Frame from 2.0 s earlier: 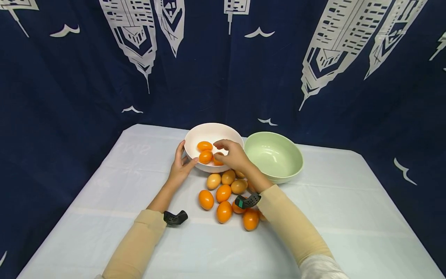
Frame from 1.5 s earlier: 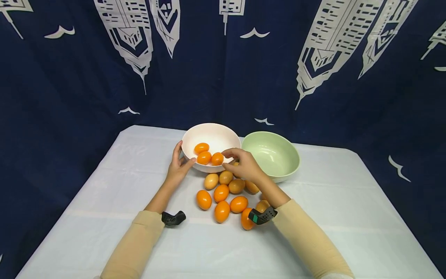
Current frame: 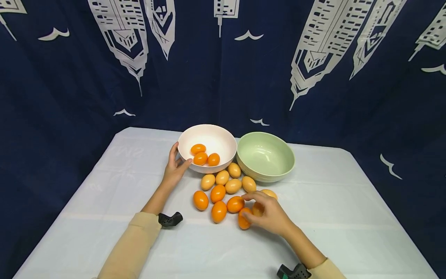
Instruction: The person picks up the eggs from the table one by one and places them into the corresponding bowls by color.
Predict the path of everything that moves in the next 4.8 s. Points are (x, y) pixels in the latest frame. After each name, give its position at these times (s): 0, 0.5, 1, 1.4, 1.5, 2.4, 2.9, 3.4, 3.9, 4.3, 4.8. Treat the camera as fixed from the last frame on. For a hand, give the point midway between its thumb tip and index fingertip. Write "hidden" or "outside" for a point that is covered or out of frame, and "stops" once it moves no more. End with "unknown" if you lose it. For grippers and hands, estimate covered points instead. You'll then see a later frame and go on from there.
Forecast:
orange egg: (245, 219) (245, 219) (244, 218) (243, 219) (244, 217) (237, 189) (229, 174) (224, 164) (217, 153) (213, 146) (211, 141)
right hand: (247, 206) (247, 215) (244, 220) (243, 219) (244, 219) (239, 190) (230, 174) (225, 164) (219, 152) (215, 146) (213, 141)

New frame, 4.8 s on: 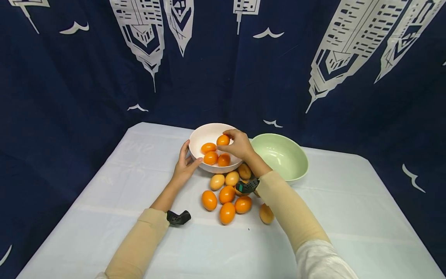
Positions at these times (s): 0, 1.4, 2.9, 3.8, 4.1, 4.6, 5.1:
orange egg: (223, 141) (222, 152) stops
right hand: (225, 141) (224, 151) (231, 158) (246, 178) (249, 185) (248, 196) (246, 200)

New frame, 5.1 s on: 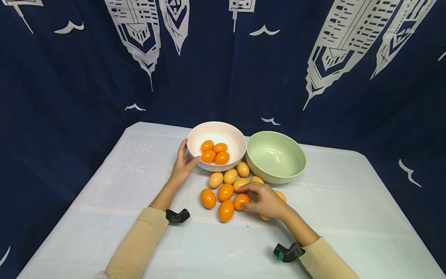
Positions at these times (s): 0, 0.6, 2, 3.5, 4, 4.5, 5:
orange egg: (242, 201) (241, 200) (239, 182) (221, 154) (218, 157) (213, 158) (213, 159)
right hand: (244, 198) (244, 201) (243, 183) (225, 155) (222, 156) (218, 157) (218, 160)

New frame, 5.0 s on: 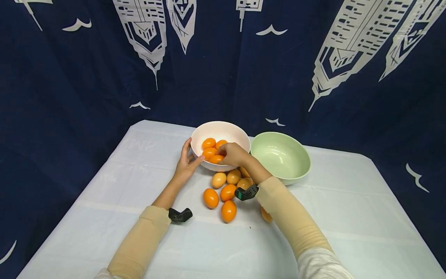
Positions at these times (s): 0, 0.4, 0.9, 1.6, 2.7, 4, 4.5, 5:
right hand: (222, 160) (223, 160) (222, 156) (232, 157) (234, 185) (231, 210) stops

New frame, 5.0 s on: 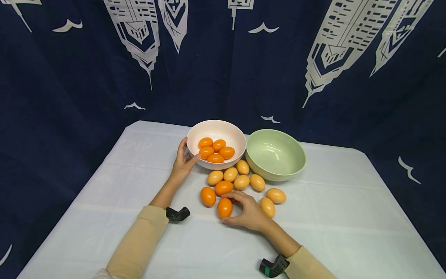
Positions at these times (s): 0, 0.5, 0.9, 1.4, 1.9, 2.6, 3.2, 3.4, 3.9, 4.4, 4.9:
orange egg: (224, 208) (226, 196) (225, 184) (224, 169) (224, 154) (221, 148) (221, 148) (221, 148) (219, 146) (217, 147) (218, 150)
orange egg: (224, 188) (224, 188) (222, 195) (243, 261) stops
right hand: (226, 209) (228, 197) (228, 184) (227, 170) (227, 153) (224, 147) (224, 147) (223, 147) (222, 146) (221, 147) (224, 152)

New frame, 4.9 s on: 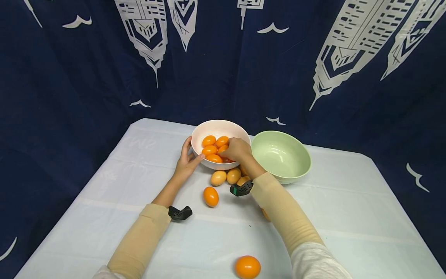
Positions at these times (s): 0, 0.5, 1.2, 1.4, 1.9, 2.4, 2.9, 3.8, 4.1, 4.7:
orange egg: (247, 267) (247, 267) (247, 267) (247, 267) (247, 267) (247, 267) (250, 268) (245, 248) (240, 231) (234, 197)
right hand: (228, 152) (229, 147) (234, 157) (239, 162) (240, 191) (240, 235) (248, 264) (246, 248) (241, 230) (234, 197)

